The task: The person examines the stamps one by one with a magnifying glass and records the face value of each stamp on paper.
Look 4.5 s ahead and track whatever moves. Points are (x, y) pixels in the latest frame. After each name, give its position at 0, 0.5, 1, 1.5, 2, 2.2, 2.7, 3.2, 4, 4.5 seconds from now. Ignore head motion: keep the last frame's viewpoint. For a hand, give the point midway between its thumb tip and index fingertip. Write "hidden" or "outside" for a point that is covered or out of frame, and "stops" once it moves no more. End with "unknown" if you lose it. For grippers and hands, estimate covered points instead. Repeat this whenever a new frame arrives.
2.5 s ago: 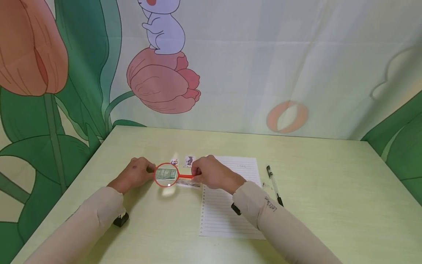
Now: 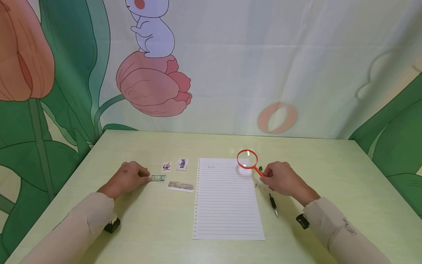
red magnifying glass: (251, 164) (266, 165) (278, 170) (279, 175) stops
black and clear pen: (270, 194) (270, 194) (270, 194) (270, 194) (270, 194) (270, 194) (270, 194) (269, 194) (256, 169) (247, 155)
left hand: (155, 174) (155, 174) (155, 174) (156, 174) (156, 174) (156, 173) (165, 165) (172, 160) (182, 158) (188, 158)
right hand: (259, 177) (269, 181) (280, 186) (282, 189) (284, 194) (283, 191) (275, 191) (268, 199) (252, 179) (236, 167)

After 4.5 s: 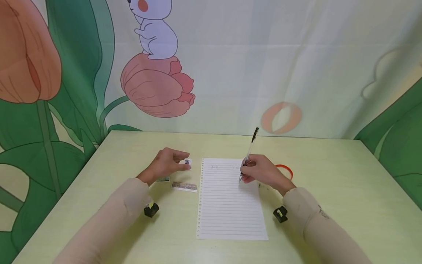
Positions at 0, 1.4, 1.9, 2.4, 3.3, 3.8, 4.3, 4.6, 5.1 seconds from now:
black and clear pen: (248, 155) (231, 152) (229, 155) (226, 157) (228, 156) (228, 156) (229, 157) (229, 156) (233, 157)
left hand: (192, 159) (208, 170) stops
right hand: (239, 167) (216, 162) (215, 164) (214, 166) (216, 165) (215, 166) (217, 166) stops

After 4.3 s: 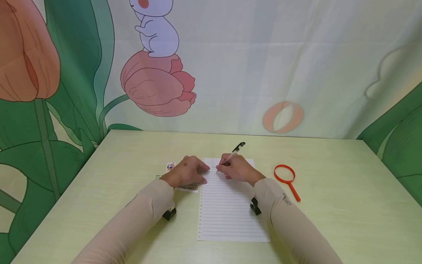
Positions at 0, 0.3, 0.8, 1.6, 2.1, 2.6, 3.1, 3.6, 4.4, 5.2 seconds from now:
black and clear pen: (230, 157) (231, 156) (234, 157) (233, 157) (233, 157) (240, 154) (248, 151) (261, 160) (273, 181) (274, 189)
right hand: (218, 166) (219, 165) (221, 165) (221, 166) (221, 166) (225, 165) (237, 164) (252, 173) (270, 192) (277, 189)

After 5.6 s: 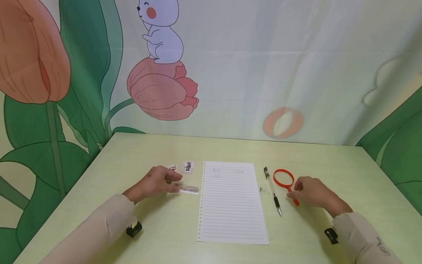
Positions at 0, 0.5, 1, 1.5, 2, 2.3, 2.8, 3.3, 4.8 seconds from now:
red magnifying glass: (286, 183) (287, 183) (282, 175) (273, 172) (262, 171) (261, 170) (260, 171) (255, 173) (228, 175)
right hand: (286, 189) (287, 195) (284, 188) (276, 185) (267, 183) (267, 182) (266, 181) (263, 183) (241, 182)

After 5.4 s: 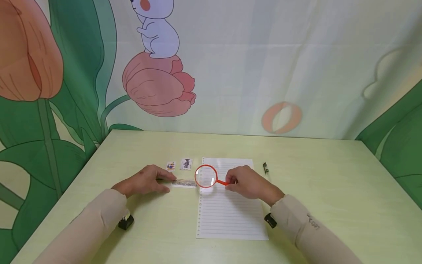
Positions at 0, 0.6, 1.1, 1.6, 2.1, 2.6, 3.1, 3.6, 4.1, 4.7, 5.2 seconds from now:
red magnifying glass: (211, 178) (203, 185) (195, 188) (187, 190) (183, 192) (183, 192) (184, 193) (185, 193) (190, 192) (205, 189) (215, 188)
right hand: (227, 183) (220, 188) (213, 190) (206, 191) (203, 192) (203, 193) (204, 193) (205, 193) (210, 192) (223, 191) (233, 190)

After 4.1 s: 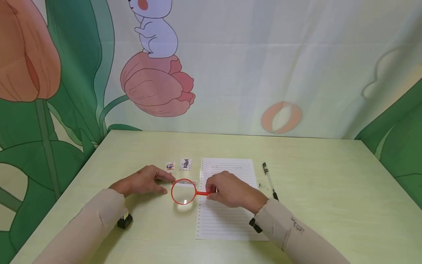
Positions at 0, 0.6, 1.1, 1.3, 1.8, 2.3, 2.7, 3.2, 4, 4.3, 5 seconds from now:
red magnifying glass: (189, 192) (205, 189) (215, 188) (218, 188) (227, 188) (239, 186) (246, 186) (256, 186) (268, 184) (274, 184) (283, 179)
right hand: (209, 193) (222, 191) (232, 191) (235, 191) (243, 192) (253, 191) (259, 192) (268, 192) (277, 193) (283, 192) (289, 190)

